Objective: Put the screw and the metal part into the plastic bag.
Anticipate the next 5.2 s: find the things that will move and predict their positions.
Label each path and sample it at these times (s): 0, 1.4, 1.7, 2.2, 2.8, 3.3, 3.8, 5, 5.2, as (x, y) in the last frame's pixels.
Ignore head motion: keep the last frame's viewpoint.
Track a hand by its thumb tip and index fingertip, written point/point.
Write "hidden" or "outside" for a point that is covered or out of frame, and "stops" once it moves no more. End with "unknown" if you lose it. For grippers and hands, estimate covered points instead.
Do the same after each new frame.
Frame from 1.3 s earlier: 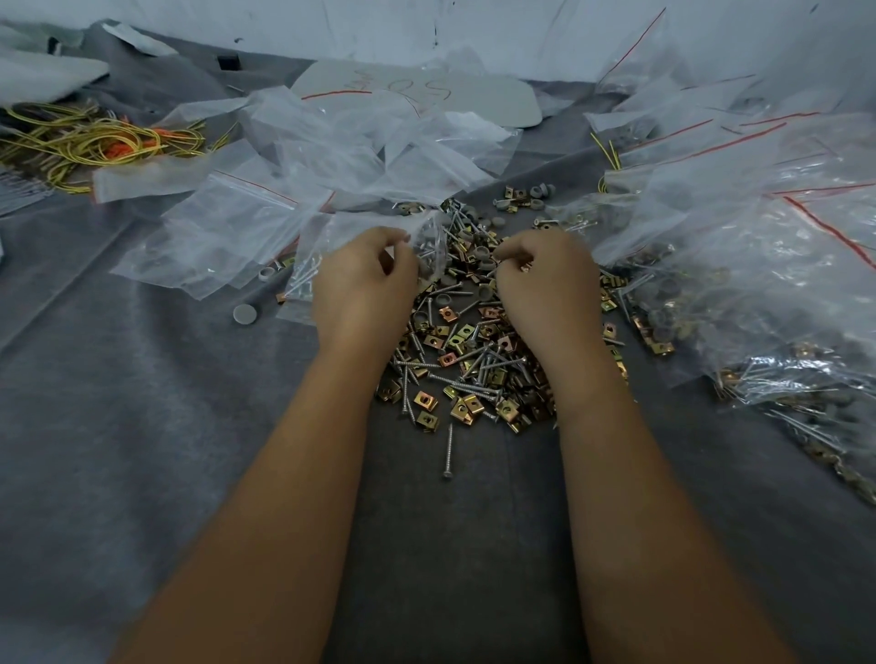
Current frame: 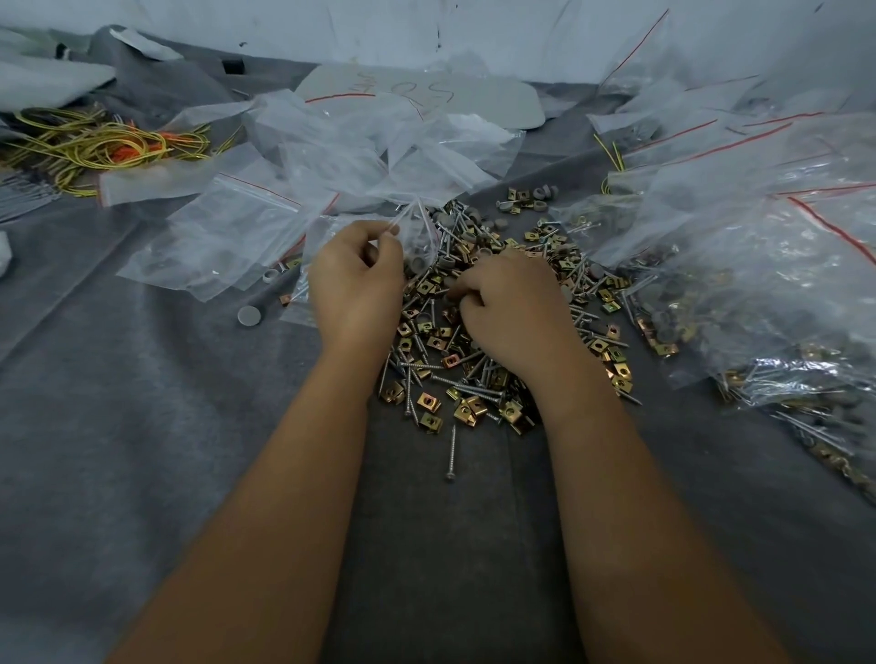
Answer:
clear zip bag with red stripe: (408, 241) (415, 241) (418, 241) (423, 247) (431, 254) (430, 249) (433, 253) (427, 200) (439, 168)
left hand: (386, 239)/(407, 229) (389, 239)/(407, 225) (395, 240)/(415, 228) (406, 244)/(423, 234) (413, 243)/(434, 240) (408, 245)/(430, 239) (416, 242)/(436, 240) (404, 110)/(417, 93) (390, 67)/(406, 59)
right hand: (466, 286)/(444, 287) (535, 272)/(529, 249) (534, 280)/(513, 256) (509, 246)/(505, 238) (493, 232)/(483, 231) (499, 268)/(492, 263) (468, 244)/(470, 236) (482, 134)/(481, 120) (510, 101)/(521, 48)

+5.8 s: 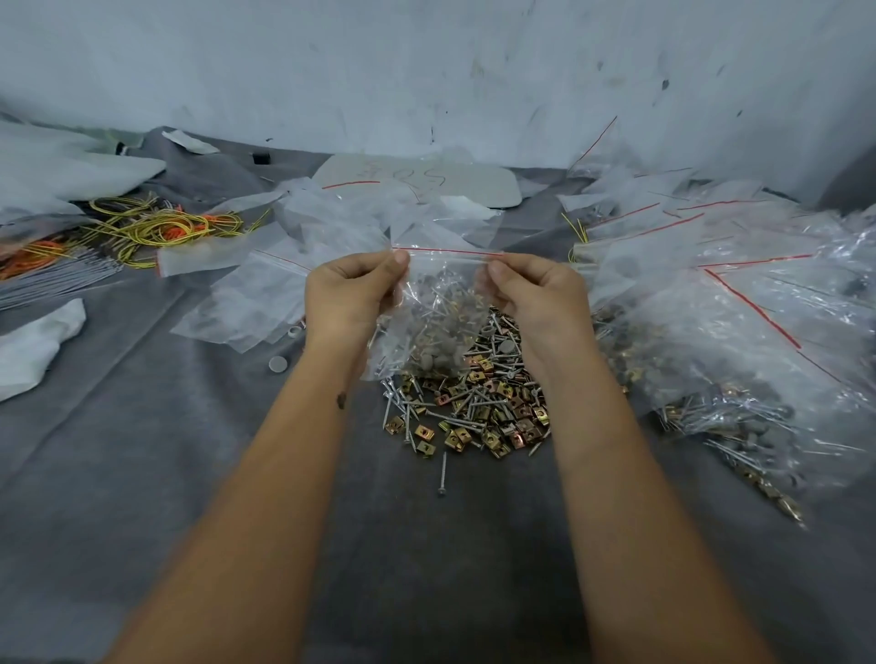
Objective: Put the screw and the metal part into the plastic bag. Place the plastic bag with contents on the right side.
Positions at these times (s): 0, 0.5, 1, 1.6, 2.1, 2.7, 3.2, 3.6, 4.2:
clear zip bag with red stripe: (435, 308) (435, 310) (439, 307) (442, 307) (442, 315) (439, 317) (681, 267) (642, 277) hidden
clear zip bag: (334, 335) (334, 335) (334, 335) (334, 335) (334, 335) (334, 335) (334, 335) (334, 335) (363, 298)
left hand: (405, 257)/(405, 260) (407, 256)/(409, 263) (418, 257)/(422, 266) (434, 264)/(433, 274) (449, 276)/(449, 280) (426, 288)/(436, 300) (483, 269)/(500, 259) (436, 300)/(458, 290) (391, 327)/(383, 307)
right hand: (487, 273)/(482, 262) (483, 272)/(481, 269) (476, 270)/(473, 268) (456, 274)/(463, 263) (447, 278)/(450, 274) (453, 285)/(451, 285) (672, 243)/(710, 238) (501, 292)/(496, 273) (442, 316)/(427, 316)

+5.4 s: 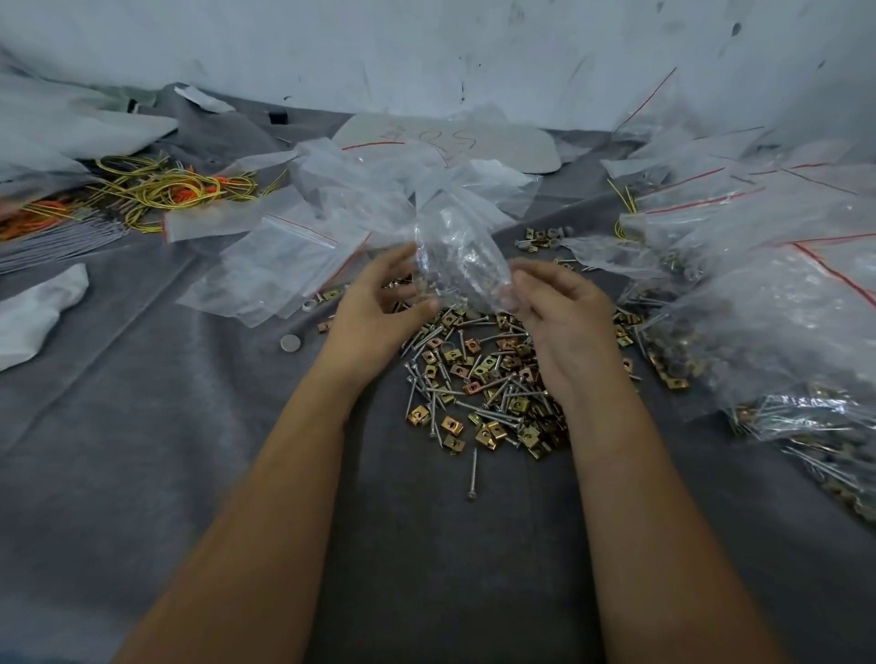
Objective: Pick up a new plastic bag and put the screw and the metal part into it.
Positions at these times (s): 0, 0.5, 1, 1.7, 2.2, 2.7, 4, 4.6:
clear zip bag: (461, 253) (511, 254) (504, 261) (484, 280) (471, 257) (333, 248) (429, 285) (451, 292)
left hand: (438, 305)/(416, 248) (470, 267)/(483, 245) (507, 305)/(502, 281) (457, 286)/(462, 281) (432, 256)/(432, 285) (339, 241)/(333, 240) (442, 290)/(446, 298) (440, 277)/(449, 276)
right hand: (506, 282)/(511, 265) (497, 280)/(493, 272) (501, 282)/(491, 292) (484, 300)/(498, 284) (496, 268)/(507, 268) (510, 305)/(488, 298) (500, 286)/(495, 286) (477, 296)/(470, 273)

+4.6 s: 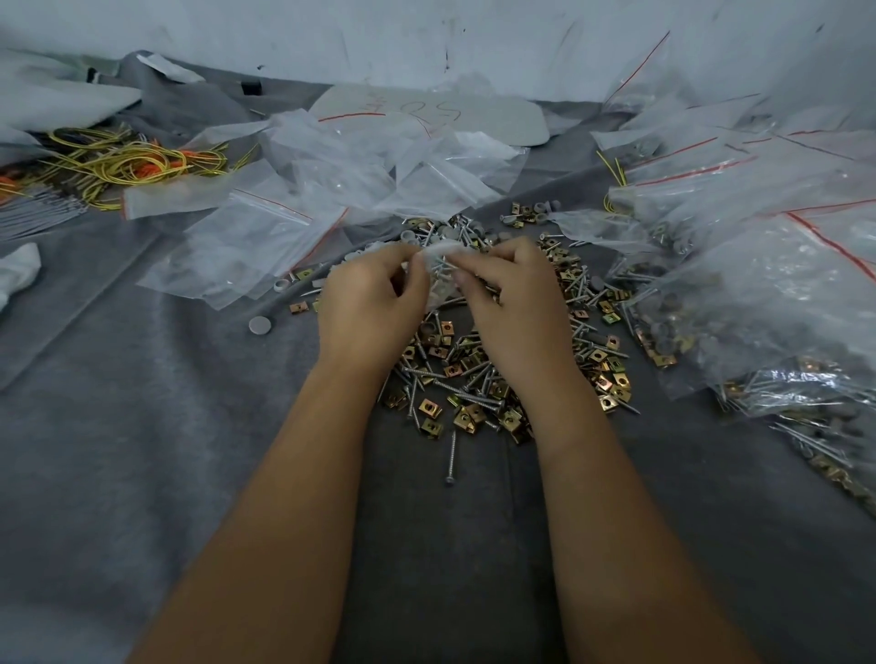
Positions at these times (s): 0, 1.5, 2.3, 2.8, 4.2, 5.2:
clear zip bag: (427, 267) (425, 266) (385, 259) (400, 263) (403, 261) (418, 271)
left hand: (417, 251)/(427, 251) (423, 271)/(440, 258) (388, 253)/(400, 266) (403, 262)/(420, 254) (404, 254)/(417, 252) (427, 265)/(438, 263)
right hand: (456, 272)/(448, 247) (461, 285)/(461, 275) (470, 297)/(462, 289) (460, 269)/(460, 270) (489, 280)/(473, 261) (462, 248)/(485, 222)

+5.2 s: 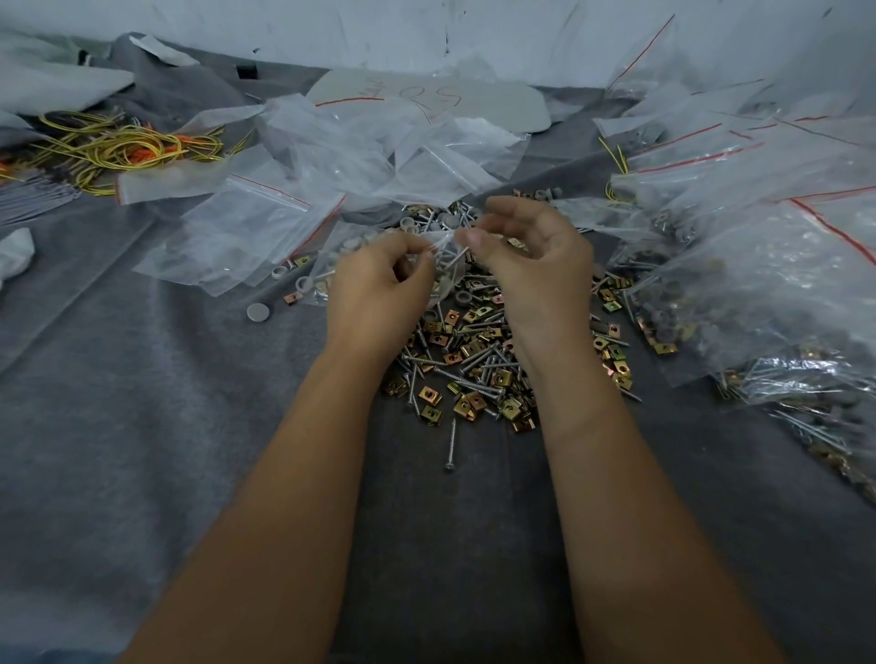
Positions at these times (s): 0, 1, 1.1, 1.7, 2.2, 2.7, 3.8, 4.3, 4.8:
clear zip bag: (418, 257) (407, 251) (407, 251) (411, 253) (414, 250) (369, 237) (386, 246) (410, 253) (402, 251)
gray round cap: hidden (483, 276) (488, 280) (514, 243) hidden hidden hidden hidden hidden
left hand: (427, 251)/(439, 249) (410, 245)/(425, 242) (411, 244)/(425, 242) (414, 247)/(426, 244) (421, 244)/(435, 242) (349, 227)/(364, 216) (374, 230)/(390, 229) (416, 242)/(429, 236) (398, 239)/(415, 237)
right hand: (463, 234)/(486, 206) (501, 276)/(488, 277) (504, 272)/(491, 276) (518, 237)/(512, 249) (435, 261)/(445, 251) (429, 300)/(402, 273) (435, 300)/(432, 302) (469, 242)/(463, 245) (454, 295)/(436, 293)

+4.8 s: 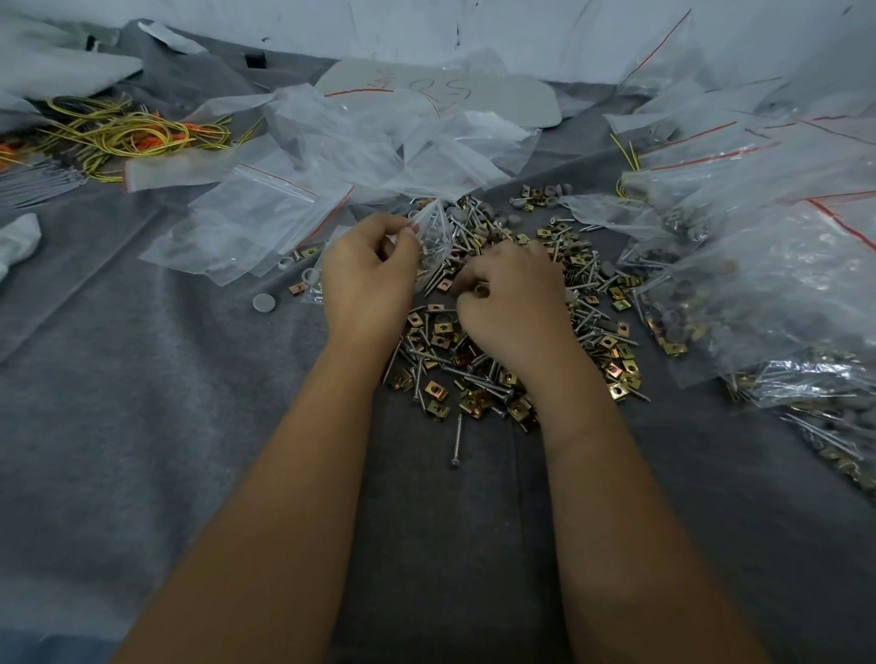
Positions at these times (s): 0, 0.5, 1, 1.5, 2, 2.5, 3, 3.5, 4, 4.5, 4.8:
brass metal clip: hidden hidden hidden hidden (438, 308) (454, 278) (465, 244) hidden hidden hidden hidden
left hand: (407, 231)/(424, 230) (407, 231)/(425, 230) (435, 241)/(450, 243) (410, 230)/(429, 229) (393, 228)/(408, 228) (399, 229)/(415, 232) (417, 233)/(433, 236) (399, 229)/(416, 232) (404, 230)/(421, 234) (401, 233)/(417, 233) (396, 232)/(411, 233)
right hand: (463, 290)/(444, 287) (473, 259)/(467, 260) (474, 253)/(464, 229) (473, 257)/(458, 210) (424, 309)/(426, 298) (459, 282)/(447, 267) (470, 241)/(463, 241) (452, 269)/(451, 268) (447, 268)/(460, 270) (474, 247)/(467, 237) (434, 285)/(448, 267)

